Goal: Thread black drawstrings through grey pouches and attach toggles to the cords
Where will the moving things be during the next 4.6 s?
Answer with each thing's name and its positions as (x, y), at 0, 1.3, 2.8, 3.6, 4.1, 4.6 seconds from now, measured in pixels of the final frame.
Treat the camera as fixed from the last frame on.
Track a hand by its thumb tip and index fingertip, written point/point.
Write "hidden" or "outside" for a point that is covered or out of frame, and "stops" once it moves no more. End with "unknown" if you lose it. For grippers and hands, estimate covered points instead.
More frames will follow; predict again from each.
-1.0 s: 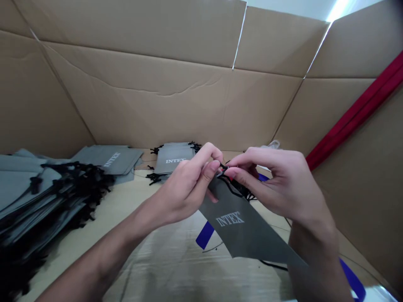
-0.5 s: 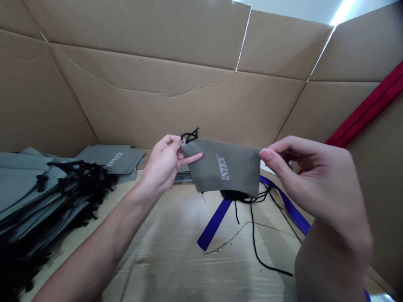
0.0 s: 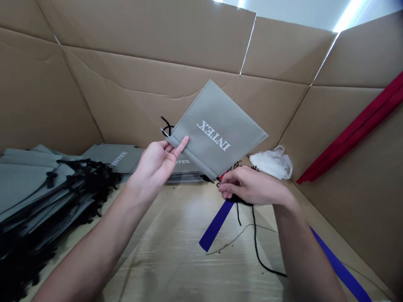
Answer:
grey INTEX pouch: (215, 132) (242, 122) (238, 121) (228, 113) (219, 107) (209, 94)
black drawstring: (167, 128) (179, 130) (184, 135) (177, 131) (168, 126) (155, 116)
thin metal threading needle: (214, 182) (232, 165) (239, 165) (240, 163) (242, 156) (240, 160)
left hand: (172, 145)/(172, 132) (179, 137)/(177, 137) (191, 137)/(186, 140) (181, 133)/(179, 139) (175, 130)/(172, 135) (164, 120)/(159, 128)
right hand: (220, 188)/(226, 198) (231, 168)/(240, 181) (237, 172)/(244, 178) (240, 169)/(244, 173) (245, 166)/(253, 173) (251, 169)/(261, 173)

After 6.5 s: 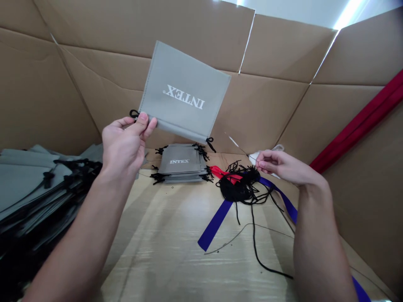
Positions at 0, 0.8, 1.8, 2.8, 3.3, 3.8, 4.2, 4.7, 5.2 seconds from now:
grey INTEX pouch: (184, 94) (214, 193) (209, 208) (237, 174) (234, 161) (223, 156) stops
black drawstring: (135, 114) (210, 145) (220, 161) (270, 134) (276, 135) (266, 142) (263, 141) (264, 139) (262, 137)
thin metal threading needle: (242, 150) (196, 207) stops
left hand: (146, 114)/(133, 122) (209, 155)/(208, 152) (218, 168)/(215, 168) (204, 170)/(200, 165) (201, 146)/(196, 147) (187, 130)/(189, 132) (185, 131)/(182, 134) (183, 128)/(178, 131) (182, 128)/(177, 131)
right hand: (254, 167)/(260, 172) (216, 178)/(219, 180) (229, 159)/(233, 162) (273, 135)/(279, 135) (278, 135)/(286, 135) (266, 146)/(271, 140) (266, 143)/(271, 138) (270, 142)/(272, 137) (272, 139)/(270, 137)

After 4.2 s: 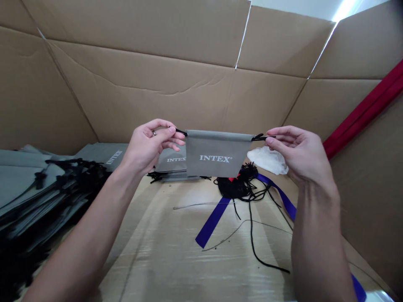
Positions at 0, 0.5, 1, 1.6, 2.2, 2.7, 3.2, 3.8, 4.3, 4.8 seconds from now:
grey INTEX pouch: (217, 154) (217, 154) (217, 153) (203, 160) (182, 163) (168, 159) (154, 153) (175, 178) (179, 160) (176, 158)
black drawstring: (259, 138) (260, 136) (258, 134) (243, 150) (222, 174) (205, 178) (164, 182) (220, 168) (220, 144) (219, 143)
left hand: (180, 129)/(176, 131) (177, 126)/(173, 129) (177, 125)/(171, 128) (173, 125)/(169, 128) (158, 117)/(150, 121) (137, 113)/(135, 117) (133, 113)/(135, 116) (150, 123)/(148, 122) (125, 126)/(126, 123) (120, 124)/(121, 126)
right hand: (262, 140)/(267, 134) (266, 138)/(269, 134) (268, 135)/(266, 133) (251, 141)/(253, 143) (225, 156)/(214, 159) (203, 196)/(200, 161) (177, 194)/(187, 159) (194, 175)/(199, 175) (220, 158)/(221, 146) (224, 147)/(224, 147)

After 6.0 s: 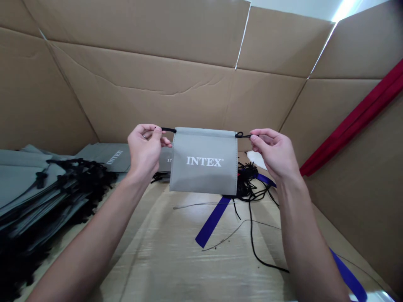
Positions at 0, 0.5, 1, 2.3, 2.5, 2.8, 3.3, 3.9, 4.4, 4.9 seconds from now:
grey INTEX pouch: (205, 160) (209, 149) (216, 156) (213, 149) (215, 159) (215, 186) (217, 186) (217, 185) (213, 201) (204, 192)
black drawstring: (242, 135) (246, 134) (255, 134) (257, 135) (252, 139) (228, 154) (214, 167) (217, 165) (210, 176) (210, 168)
left hand: (160, 129)/(159, 130) (164, 129)/(161, 129) (172, 136)/(168, 134) (147, 132)/(144, 129) (160, 151)/(160, 150) (214, 182)/(219, 163) (202, 174)/(204, 170) (211, 169)/(211, 167) (214, 178)/(212, 166) (212, 172)/(207, 164)
right hand: (248, 137)/(250, 135) (254, 135)/(256, 134) (260, 134)/(261, 132) (269, 136)/(273, 134) (264, 137)/(267, 136) (234, 148)/(237, 147) (228, 172)/(231, 170) (228, 166)/(230, 167) (218, 172)/(216, 173) (219, 168)/(217, 171)

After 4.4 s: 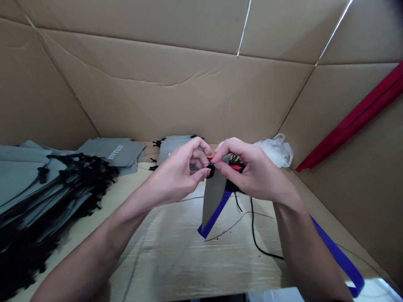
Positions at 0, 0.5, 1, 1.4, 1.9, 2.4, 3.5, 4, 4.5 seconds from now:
grey INTEX pouch: (214, 195) (205, 186) (202, 199) (204, 203) (213, 198) (211, 205) (214, 184) (213, 187) (215, 178)
black drawstring: (211, 169) (211, 162) (212, 156) (209, 153) (210, 152) (213, 156) (216, 158) stops
left hand: (215, 171)/(213, 160) (213, 165)/(208, 158) (216, 163)/(214, 156) (214, 157)/(206, 151) (210, 157)/(207, 152) (210, 159)/(209, 157) (215, 161)/(218, 157) (216, 165)/(217, 166) (218, 163)/(218, 162)
right hand: (219, 165)/(218, 166) (220, 161)/(218, 164) (217, 154)/(215, 152) (213, 154)/(206, 156) (215, 153)/(212, 150) (216, 153)/(214, 151) (213, 161)/(219, 156) (216, 161)/(220, 156) (218, 160)/(222, 158)

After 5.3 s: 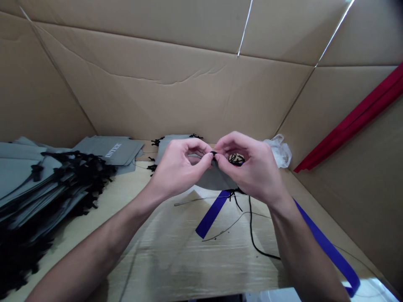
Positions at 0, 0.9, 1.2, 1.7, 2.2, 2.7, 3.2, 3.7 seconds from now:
grey INTEX pouch: (214, 174) (220, 178) (220, 172) (216, 180) (213, 184) (220, 171) (231, 194) (233, 192)
left hand: (215, 157)/(215, 160) (216, 154)/(216, 157) (221, 157)/(221, 152) (217, 152)/(212, 152) (218, 148)/(213, 152) (217, 151)/(211, 155) (220, 156)/(216, 155) (212, 156)/(210, 159)
right hand: (218, 156)/(217, 154) (216, 160)/(228, 146) (223, 152)/(230, 147) (218, 158)/(217, 149) (213, 153)/(213, 151) (220, 156)/(216, 155) (221, 155)/(219, 154) (216, 156)/(215, 155)

